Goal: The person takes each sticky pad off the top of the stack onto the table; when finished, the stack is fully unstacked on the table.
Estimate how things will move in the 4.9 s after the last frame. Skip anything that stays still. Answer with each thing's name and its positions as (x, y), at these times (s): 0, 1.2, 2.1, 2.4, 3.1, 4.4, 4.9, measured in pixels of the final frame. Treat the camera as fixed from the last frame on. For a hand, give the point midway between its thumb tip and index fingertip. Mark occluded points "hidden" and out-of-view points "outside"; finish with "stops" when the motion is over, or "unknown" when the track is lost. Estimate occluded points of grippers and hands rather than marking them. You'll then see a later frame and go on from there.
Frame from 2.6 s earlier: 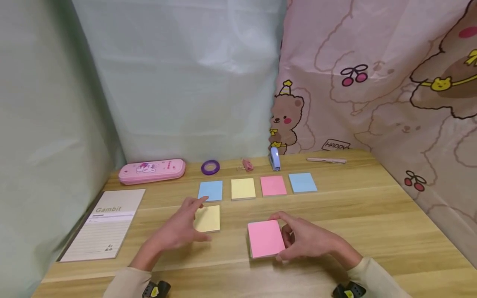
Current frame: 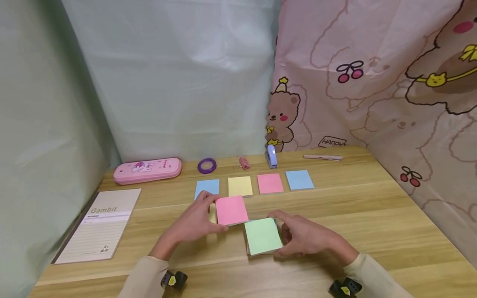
green sticky pad: (263, 236) (263, 236) (265, 241) (265, 242) (267, 240) (277, 226) (279, 221)
left hand: (217, 214) (223, 215) (224, 215) (228, 220) (248, 247) stops
right hand: (261, 238) (261, 240) (263, 244) (263, 243) (266, 242) (277, 225) (279, 219)

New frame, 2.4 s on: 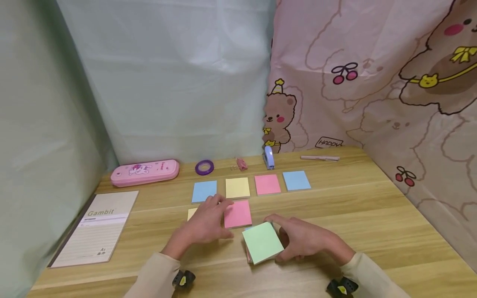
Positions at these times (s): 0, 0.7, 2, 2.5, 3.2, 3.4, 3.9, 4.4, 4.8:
green sticky pad: (262, 243) (264, 240) (274, 226) (276, 222) (275, 205) (273, 207) stops
left hand: (225, 221) (245, 248) stops
right hand: (260, 244) (264, 242) (274, 225) (276, 220) (274, 206) (272, 208) (269, 209) (269, 213) (262, 239)

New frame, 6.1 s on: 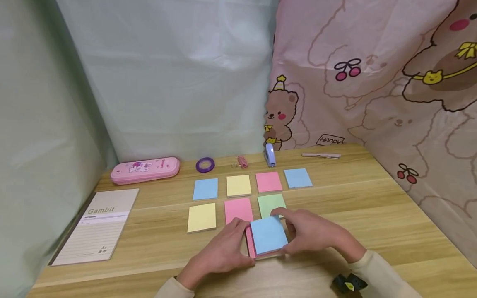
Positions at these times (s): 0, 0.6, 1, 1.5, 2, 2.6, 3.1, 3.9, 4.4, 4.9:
blue sticky pad: (269, 234) (301, 201) (308, 201) stops
pink sticky pad: (253, 247) (253, 247) (253, 247) (253, 247) (253, 247) (253, 247) (253, 247) (262, 242) (270, 239) (299, 227)
right hand: (267, 233) (300, 202) (306, 201) (305, 202) (305, 201) (275, 223) (262, 243) (261, 243) (269, 240) (296, 228)

